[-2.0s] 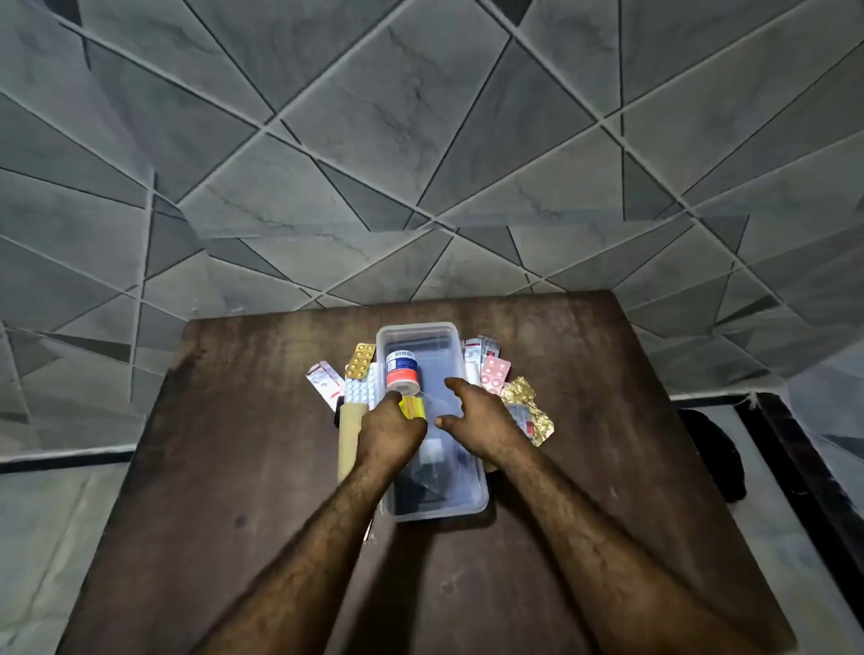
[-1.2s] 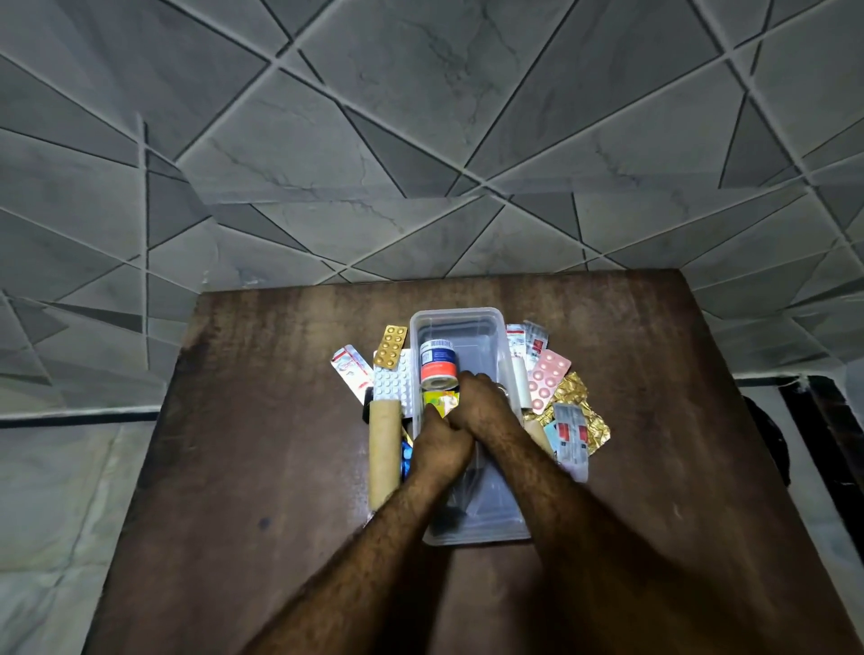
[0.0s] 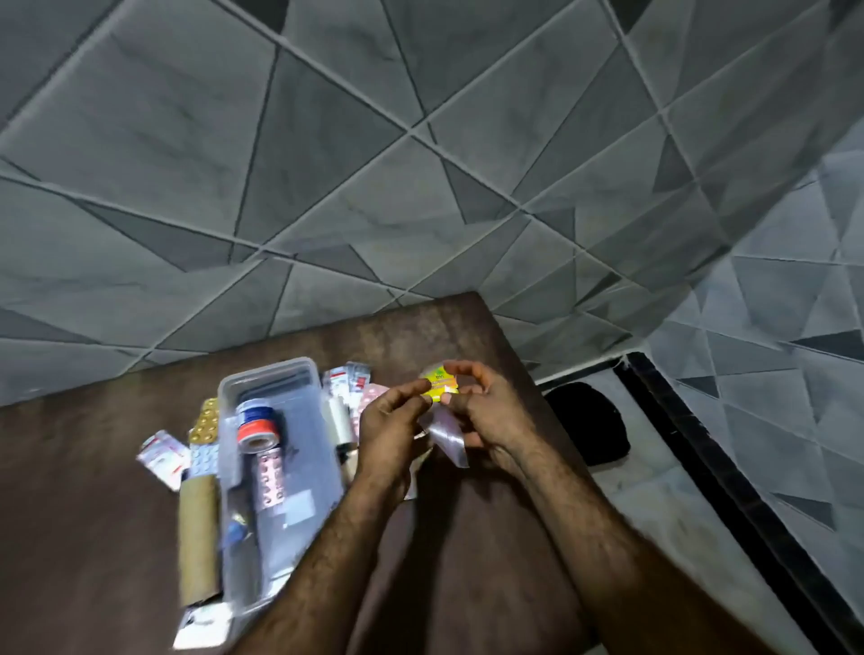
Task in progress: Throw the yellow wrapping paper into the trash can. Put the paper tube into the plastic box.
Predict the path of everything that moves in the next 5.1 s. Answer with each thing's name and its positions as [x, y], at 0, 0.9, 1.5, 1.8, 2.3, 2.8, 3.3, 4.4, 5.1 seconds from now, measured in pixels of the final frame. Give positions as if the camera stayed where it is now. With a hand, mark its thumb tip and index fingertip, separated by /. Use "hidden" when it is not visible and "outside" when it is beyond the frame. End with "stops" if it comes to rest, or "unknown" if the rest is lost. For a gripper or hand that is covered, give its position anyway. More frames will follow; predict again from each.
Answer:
yellow and clear wrapper: [440, 392] [590, 417] [568, 430] [566, 428] [564, 430] [564, 430] [564, 430] hidden hidden
long tan paper tube: [198, 537] [198, 537] [198, 537] [198, 537] [198, 537] [198, 537] [198, 537] [190, 528] [161, 493]
short tan paper tube: [351, 466] [351, 466] [351, 466] [351, 466] [351, 466] [351, 466] [351, 466] [357, 480] [356, 434]
left hand: [426, 404]/[435, 389] [645, 387]/[650, 383] [616, 399]/[612, 392] [626, 394]/[604, 391] [647, 347]/[634, 327] [609, 291]/[588, 256] [394, 412]/[361, 358] [191, 548]/[181, 532] [187, 496]/[140, 490]
right hand: [441, 400]/[441, 372] [653, 395]/[649, 385] [614, 398]/[609, 397] [617, 401]/[614, 393] [659, 343]/[657, 334] [636, 287]/[636, 266] [410, 400]/[407, 364] [352, 484]/[359, 475] [335, 454]/[353, 429]

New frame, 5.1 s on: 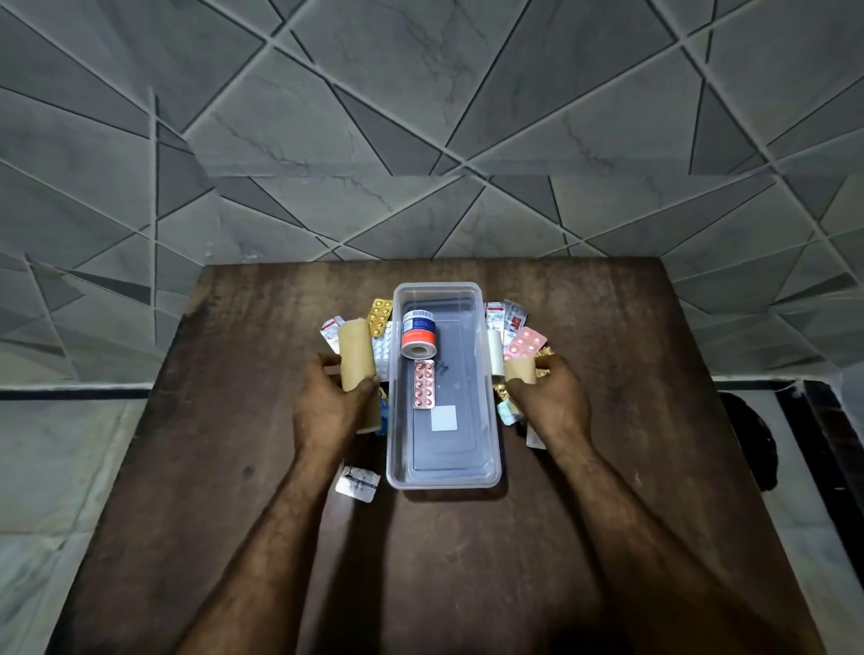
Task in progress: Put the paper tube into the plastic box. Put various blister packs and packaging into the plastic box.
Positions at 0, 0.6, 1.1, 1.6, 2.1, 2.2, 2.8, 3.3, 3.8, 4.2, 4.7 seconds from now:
long tan paper tube: [358, 367] [432, 402] [434, 398] [429, 425] stops
short tan paper tube: [520, 371] [490, 416] [465, 454] [466, 446] stops
white bandage roll: [495, 352] [495, 352] [495, 352] [495, 352] [493, 348] [493, 348] [506, 328] [470, 299] [449, 321] [452, 304] [454, 302]
silver blister pack of white pills: [382, 351] [382, 351] [382, 351] [382, 351] [377, 342] [377, 342] [371, 344] [371, 302] [430, 296] [427, 295] [416, 310]
left hand: [378, 376]/[344, 360] [442, 416]/[421, 395] [440, 421]/[423, 390] [367, 363]/[357, 345] [390, 354]/[373, 351] [386, 359]/[371, 355] [386, 364]/[351, 348] [369, 317]/[366, 312] [433, 343]/[431, 330] [435, 333]/[435, 313] [412, 322]/[407, 325]
right hand: [505, 383]/[522, 365] [461, 407]/[465, 385] [451, 405]/[461, 400] [513, 365]/[513, 327] [468, 367]/[473, 333] [464, 365]/[470, 333] [497, 363]/[510, 303] [466, 339]/[476, 272] [447, 350]/[452, 311] [459, 331]/[466, 292] [519, 351]/[529, 340]

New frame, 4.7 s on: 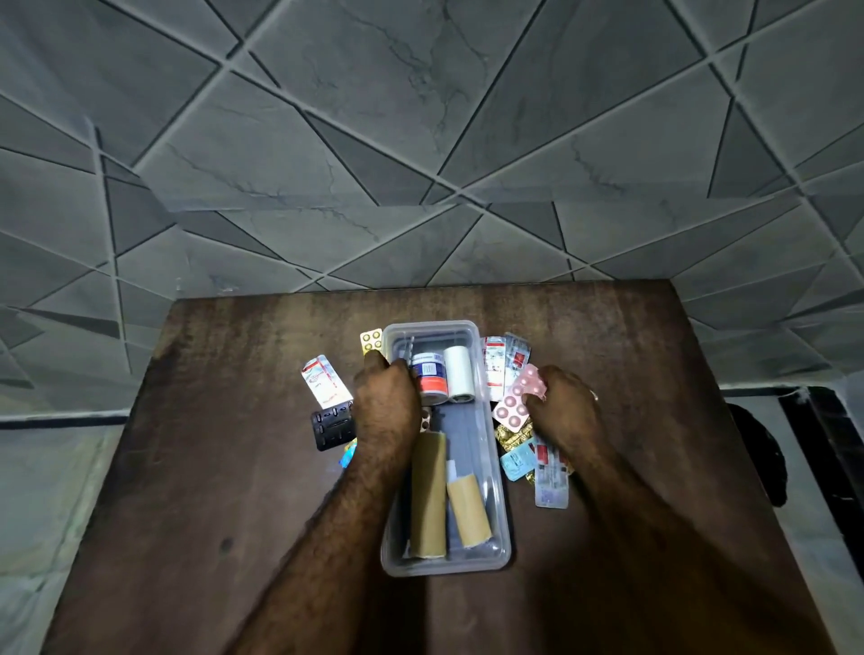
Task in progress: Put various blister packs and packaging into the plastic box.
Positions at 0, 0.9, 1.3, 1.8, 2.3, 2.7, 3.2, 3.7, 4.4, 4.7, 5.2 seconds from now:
silver blister pack of white pills: [409, 358] [405, 384] stops
pink blister pack: [520, 397] [512, 402] [522, 404] [535, 381] [452, 418] [447, 428] [462, 432] stops
black blister pack: [333, 425] [343, 423] [342, 421] [343, 428] [331, 436] [325, 410] [415, 452] [459, 511] stops
bright blue blister pack: [348, 455] [348, 455] [348, 455] [348, 455] [348, 455] [348, 455] hidden hidden [351, 471] [351, 476] [350, 492]
long silver blister pack with red marks: [551, 473] [551, 473] [551, 473] [551, 473] [551, 473] [551, 473] [551, 473] [551, 473] [550, 465] [548, 462] [485, 443]
left hand: [404, 372]/[399, 373] [361, 444]/[334, 413] [360, 429]/[327, 412] [356, 438]/[326, 425] [320, 431]/[318, 428] [317, 399]/[320, 390] [410, 440]/[406, 430] [371, 434]/[373, 432] [369, 487]/[350, 469] [367, 492]/[348, 472] [351, 497]/[332, 479]
right hand: [524, 397]/[534, 381] [493, 428]/[523, 377] [522, 398]/[541, 356] [547, 355]/[551, 333] [452, 373]/[445, 356] [453, 387]/[441, 368] [485, 386]/[480, 371] [533, 465]/[529, 448] [528, 484]/[555, 461] [523, 479]/[550, 455] [465, 469]/[489, 437]

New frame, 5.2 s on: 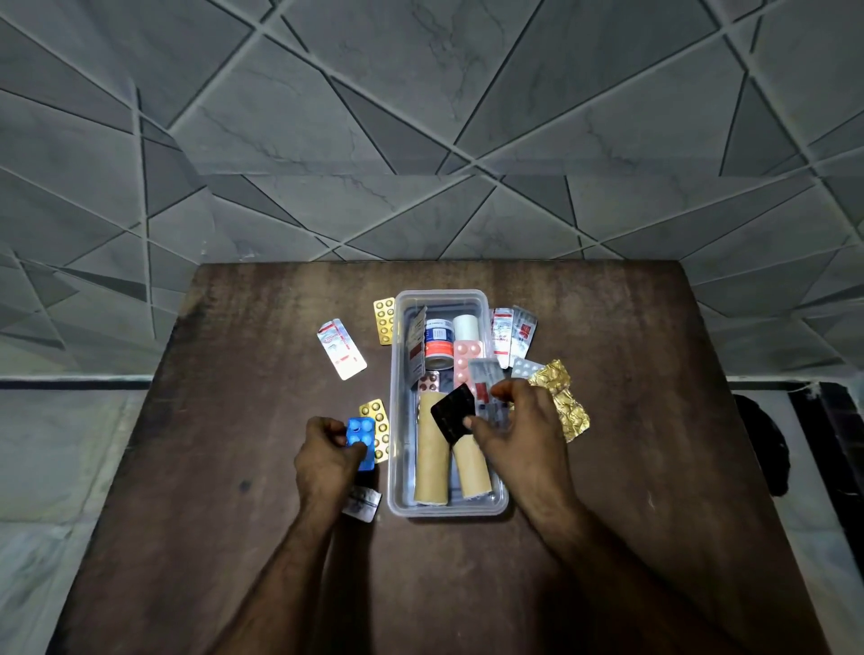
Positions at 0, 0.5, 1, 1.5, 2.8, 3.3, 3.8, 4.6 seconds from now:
bright blue blister pack: [360, 442] [396, 423] [431, 441] [414, 430] [412, 445] stops
long silver blister pack with red marks: [489, 392] [450, 421] [452, 427] [447, 423] [462, 446] stops
small gold blister pack: [378, 428] [378, 428] [378, 428] [378, 428] [375, 414] [362, 415] [420, 375] [431, 388]
light blue blister pack: [520, 419] [520, 419] [520, 419] [520, 419] [520, 430] [530, 412] [465, 382] [458, 391]
left hand: [362, 447]/[344, 430] [390, 425]/[380, 407] [415, 439]/[409, 422] [413, 443]/[414, 423] [391, 427]/[367, 433] [369, 416]/[350, 415] [413, 379]/[406, 372] [367, 390]/[369, 388]
right hand: [469, 421]/[493, 393] [447, 449]/[466, 413] [448, 469]/[473, 436] [436, 467]/[452, 444] [512, 451]/[526, 412] [536, 410]/[539, 411] [472, 384]/[475, 379] [511, 370]/[508, 359]

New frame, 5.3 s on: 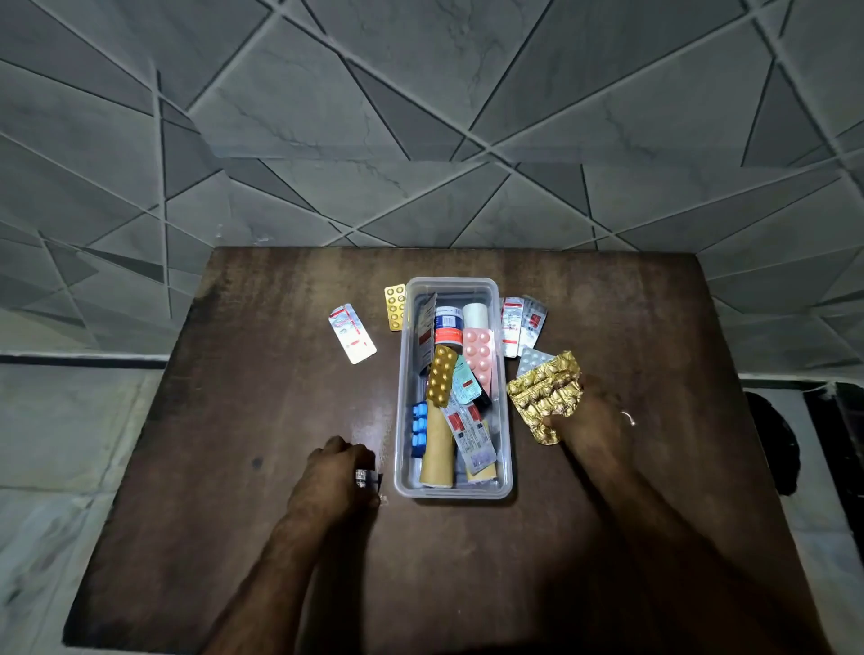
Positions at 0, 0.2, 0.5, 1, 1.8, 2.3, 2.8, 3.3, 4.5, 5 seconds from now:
small silver blister pack: [366, 479] [368, 476] [353, 441] [431, 429] hidden hidden hidden hidden hidden hidden
large gold foil pill strip: [545, 396] [551, 397] [558, 401] [545, 345] [454, 432] stops
white blister pack with red print: [352, 334] [352, 334] [352, 334] [352, 334] [352, 334] [352, 334] [349, 316] [355, 313] [429, 341] [428, 355]
silver blister pack of white pills: [533, 361] [533, 361] [533, 361] [533, 361] [533, 361] [538, 374] [538, 371] [542, 379] [467, 344] [465, 364]
left hand: [376, 498]/[374, 473] [370, 486]/[370, 483] [358, 434]/[358, 429] [420, 417]/[431, 404] [387, 406]/[392, 395] [365, 375]/[358, 375] [385, 331]/[343, 326] [375, 335]/[344, 320] [457, 377]/[426, 350] [412, 339]/[409, 320]
right hand: [538, 421]/[576, 390] [553, 419]/[581, 395] [579, 414]/[581, 407] [584, 349]/[580, 340] [465, 392]/[459, 381] [529, 371]/[567, 368] [519, 372]/[571, 355] [534, 375]/[571, 360] [477, 323]/[485, 310] [491, 324]/[499, 315]

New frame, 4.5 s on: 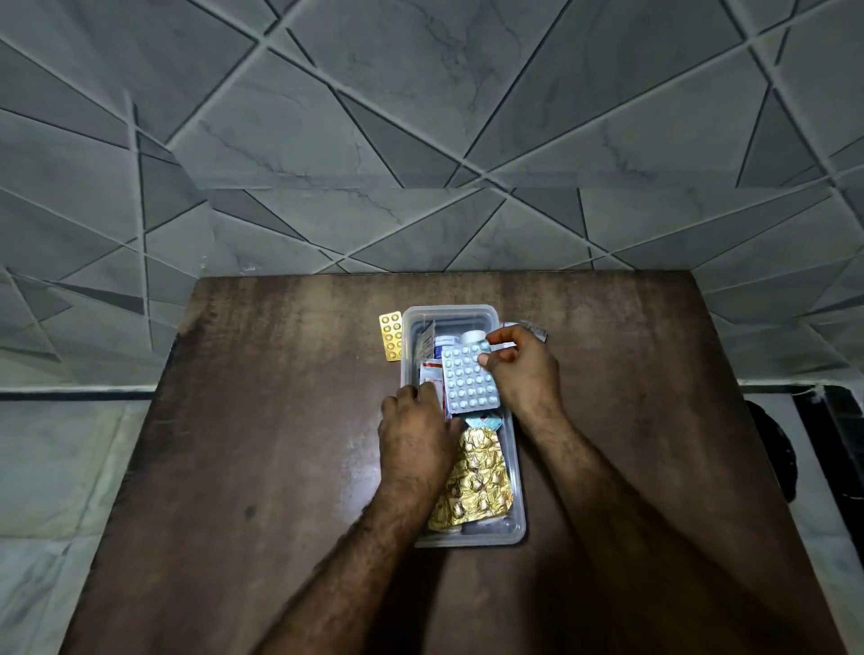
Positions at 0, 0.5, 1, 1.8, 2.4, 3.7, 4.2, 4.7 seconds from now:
silver blister pack of white pills: [470, 377] [469, 397] stops
small gold blister pack: [391, 336] [391, 336] [390, 326] [391, 328] [369, 337] hidden [421, 339] [421, 339]
white and silver pill strip with red stripes: [513, 348] [513, 348] [509, 337] [516, 342] [523, 353] [465, 348] stops
left hand: [461, 413]/[427, 385] [413, 375]/[409, 355] [401, 333]/[377, 350] [399, 339]/[379, 342] [387, 356]/[359, 352] [448, 348]/[428, 335] [412, 361]/[397, 349] [410, 370]/[398, 367]
right hand: [480, 356]/[487, 341] [494, 355]/[501, 344] [499, 345]/[530, 351] [499, 356]/[532, 346] [514, 356]/[517, 353] [489, 332]/[488, 327] [500, 345]/[537, 347] [517, 347]/[531, 338]

